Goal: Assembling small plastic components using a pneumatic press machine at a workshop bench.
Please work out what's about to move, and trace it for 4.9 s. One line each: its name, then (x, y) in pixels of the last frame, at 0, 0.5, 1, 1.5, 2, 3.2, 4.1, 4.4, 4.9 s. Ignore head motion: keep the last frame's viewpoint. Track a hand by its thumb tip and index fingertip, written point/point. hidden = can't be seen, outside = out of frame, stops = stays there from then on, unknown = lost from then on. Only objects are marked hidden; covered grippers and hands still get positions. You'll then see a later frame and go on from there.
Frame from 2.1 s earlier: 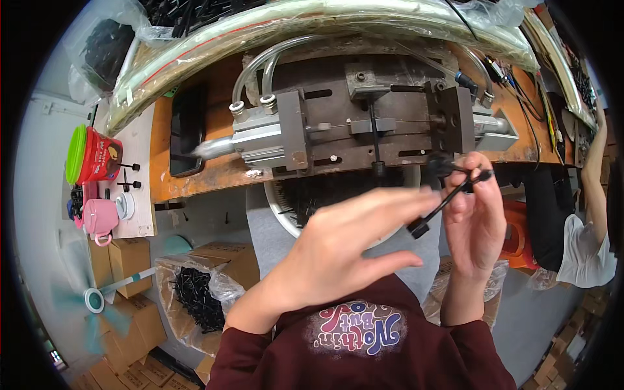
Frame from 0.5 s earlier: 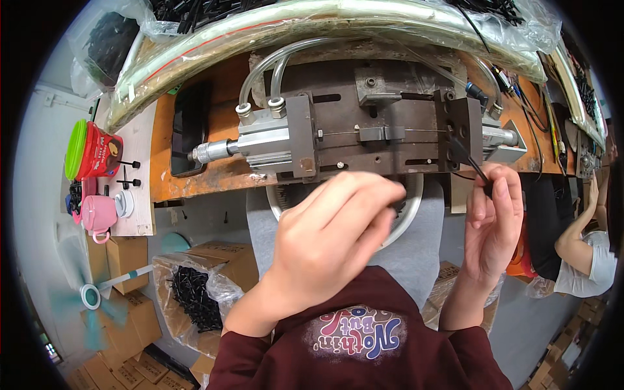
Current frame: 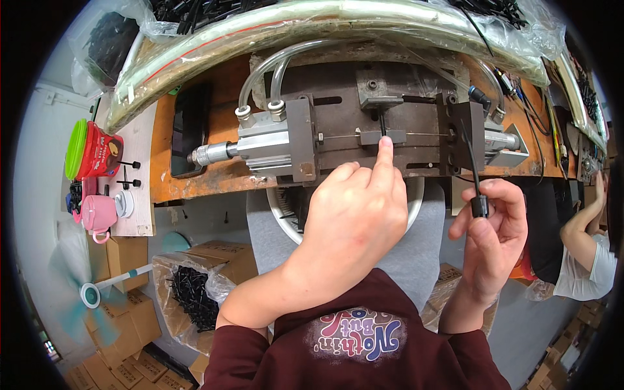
black plastic stem with cap: (475, 177) (417, 164) (382, 131) hidden hidden hidden hidden hidden hidden
black plastic stem with cap: hidden hidden hidden hidden outside (386, 144) hidden hidden hidden
black plastic stem with cap: hidden hidden hidden hidden hidden outside (380, 134) (384, 132) (381, 127)
left hand: (379, 197)/(386, 172) (438, 56)/(429, 51) outside (385, 180)/(395, 146) (384, 194)/(387, 175) outside (383, 206)/(389, 187) (385, 198)/(389, 180) (380, 193)/(384, 177)
right hand: (471, 225)/(484, 183) (409, 210)/(418, 191) (389, 193)/(390, 178) (433, 25)/(435, 9) (408, 7)/outside (387, 185)/(397, 159) outside outside outside

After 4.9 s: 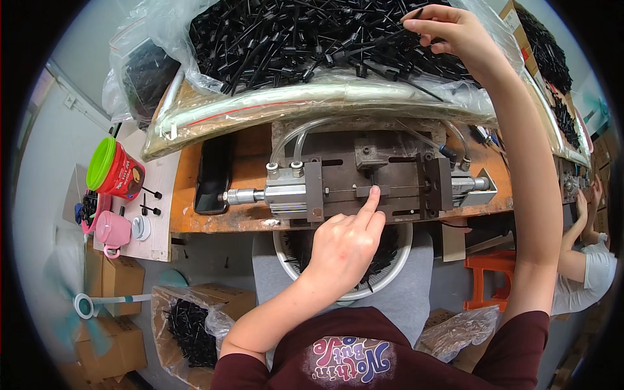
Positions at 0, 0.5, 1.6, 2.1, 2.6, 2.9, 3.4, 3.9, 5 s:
black plastic stem with cap: (372, 183) (375, 205) hidden hidden hidden hidden hidden hidden hidden
black plastic stem with cap: (380, 41) (403, 173) (374, 186) (376, 201) hidden hidden hidden hidden hidden
black plastic stem with cap: hidden hidden (345, 207) (366, 188) (375, 180) (374, 179) hidden hidden hidden
black plastic stem with cap: hidden hidden hidden hidden (359, 48) (390, 23) (395, 84) (353, 150) (350, 192)
black plastic stem with cap: hidden hidden hidden hidden hidden hidden (395, 72) hidden (374, 182)
left hand: (372, 235)/(375, 222) (390, 212)/(372, 156) (349, 250)/(339, 192) (374, 244)/(371, 225) (376, 235)/(375, 222) (383, 235)/(381, 215) (403, 107)/(388, 71) (367, 204)/(372, 152) (354, 241)/(353, 216)
right hand: (409, 25)/(411, 28) (415, 151)/(409, 143) (389, 238)/(384, 222) (372, 64)/(364, 44) (362, 58)/(356, 47) (394, 36)/(390, 24) (403, 81)/(394, 57) (402, 204)/(406, 196) (378, 231)/(377, 215)

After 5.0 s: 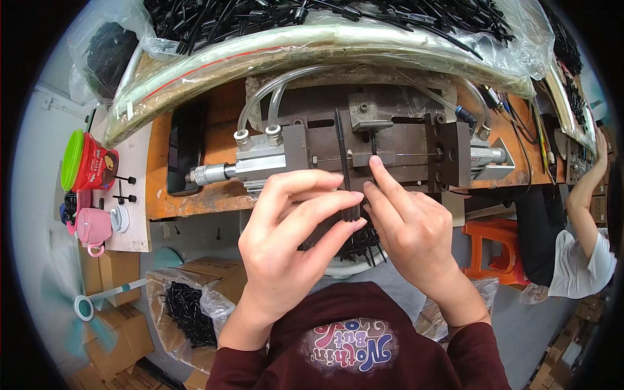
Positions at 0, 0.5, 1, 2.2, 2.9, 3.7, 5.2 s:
black plastic stem with cap: (344, 164) (373, 153) (375, 169) hidden hidden hidden hidden
black plastic stem with cap: (373, 148) (421, 197) (407, 218) (392, 256) (394, 258) (387, 255) (367, 159)
left hand: (350, 224)/(349, 195) (374, 215)/(377, 198) (388, 227)/(393, 206) (381, 270)/(388, 263) (381, 271)/(388, 266) (379, 267)/(387, 263) (376, 228)/(372, 207)
right hand: (378, 207)/(377, 188) (406, 223)/(418, 206) (381, 266)/(401, 249) (422, 213)/(399, 223) (421, 216)/(402, 224) (406, 225)/(392, 228) (457, 40)/(459, 17)

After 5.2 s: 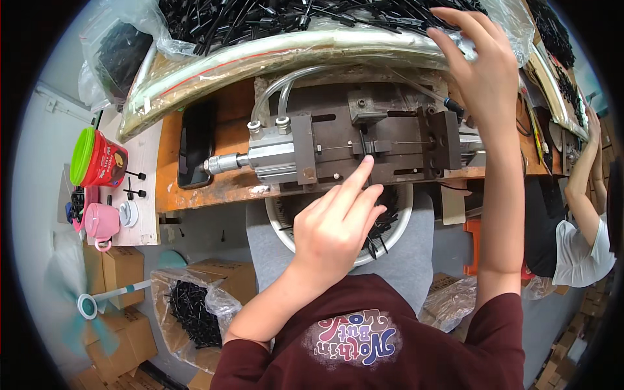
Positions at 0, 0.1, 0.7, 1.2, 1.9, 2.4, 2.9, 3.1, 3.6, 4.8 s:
black plastic stem with cap: hidden hidden (438, 34) (452, 40) (376, 162) (370, 143) (373, 168) hidden hidden hidden
black plastic stem with cap: hidden hidden hidden hidden (437, 135) (438, 150) (404, 212) (384, 203) (372, 147) hidden
black plastic stem with cap: hidden hidden hidden hidden (423, 119) (429, 145) (433, 169) (435, 178) (428, 170) (371, 142)
black plastic stem with cap: hidden hidden hidden hidden (446, 191) (460, 212) (457, 244) (480, 214) (465, 220) (465, 189)
left hand: (376, 211)/(371, 191) (376, 204)/(375, 185) (377, 198)/(375, 180) (380, 198)/(376, 182) (383, 215)/(383, 189) (378, 196)/(376, 177) (375, 231)/(388, 194) (373, 236)/(368, 202) (375, 199)/(375, 181) (376, 199)/(376, 180)
right hand: (439, 38)/(439, 18) (422, 28)/(421, 14) (429, 38)/(436, 24) (445, 42)/(446, 28) (434, 168)/(429, 148) (445, 180)/(444, 165) (417, 230)/(414, 215) (435, 205)/(441, 185) (427, 199)/(436, 181) (452, 188)/(442, 179)

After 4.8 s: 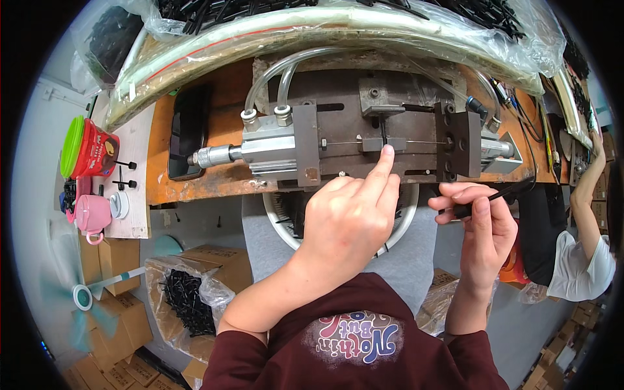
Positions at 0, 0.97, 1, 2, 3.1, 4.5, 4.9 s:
black plastic stem with cap: (485, 200) (381, 136) (385, 134) hidden hidden hidden hidden
black plastic stem with cap: hidden hidden hidden (432, 17) (385, 140) hidden hidden
black plastic stem with cap: hidden hidden hidden hidden (392, 7) (382, 128) hidden
black plastic stem with cap: hidden hidden hidden hidden hidden (480, 93) (410, 190)
black plastic stem with cap: hidden hidden hidden hidden hidden (495, 62) (476, 135)
left hand: (385, 200)/(387, 179) (409, 6)/outside (417, 7)/(389, 0) (384, 201)/(386, 182) (369, 18)/(351, 11) (394, 200)/(389, 151) (388, 235)/(405, 207)
right hand: (471, 197)/(460, 186) (389, 200)/(388, 183) (390, 199)/(389, 182) (413, 15)/outside (391, 200)/(393, 182) (472, 95)/(459, 88) (455, 144)/(443, 131)

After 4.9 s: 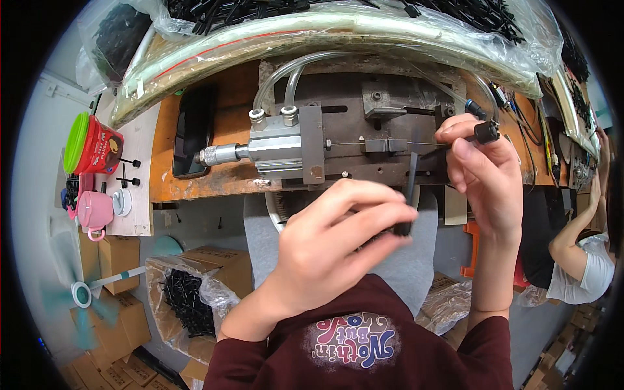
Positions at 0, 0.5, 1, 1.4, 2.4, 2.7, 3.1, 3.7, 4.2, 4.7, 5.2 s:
black plastic stem with cap: (409, 190) (385, 136) (389, 158) hidden hidden hidden hidden hidden hidden hidden hidden
black plastic stem with cap: (473, 136) (482, 163) (412, 165) (383, 140) hidden hidden hidden hidden hidden hidden hidden
black plastic stem with cap: hidden hidden hidden hidden (405, 24) (421, 109) (385, 141) (387, 154) hidden hidden hidden
black plastic stem with cap: hidden hidden hidden hidden hidden hidden hidden (335, 13) (383, 140) (386, 135) (385, 136)
black plastic stem with cap: hidden hidden hidden hidden hidden hidden hidden hidden hidden (366, 5) outside
left hand: (389, 233)/(405, 205) (385, 199)/(386, 181) (367, 63)/(360, 42) outside (383, 201)/(385, 183) (393, 200)/(390, 175) outside (346, 28)/(338, 15) (385, 211)/(389, 189) (385, 198)/(388, 182) (385, 199)/(387, 184)
right hand: (452, 146)/(441, 133) (499, 189)/(470, 135) (406, 209)/(416, 193) (385, 201)/(390, 185) (400, 41)/(398, 21) (417, 163)/(430, 136) (386, 204)/(394, 191) (406, 79)/(417, 67) outside (376, 2)/outside outside

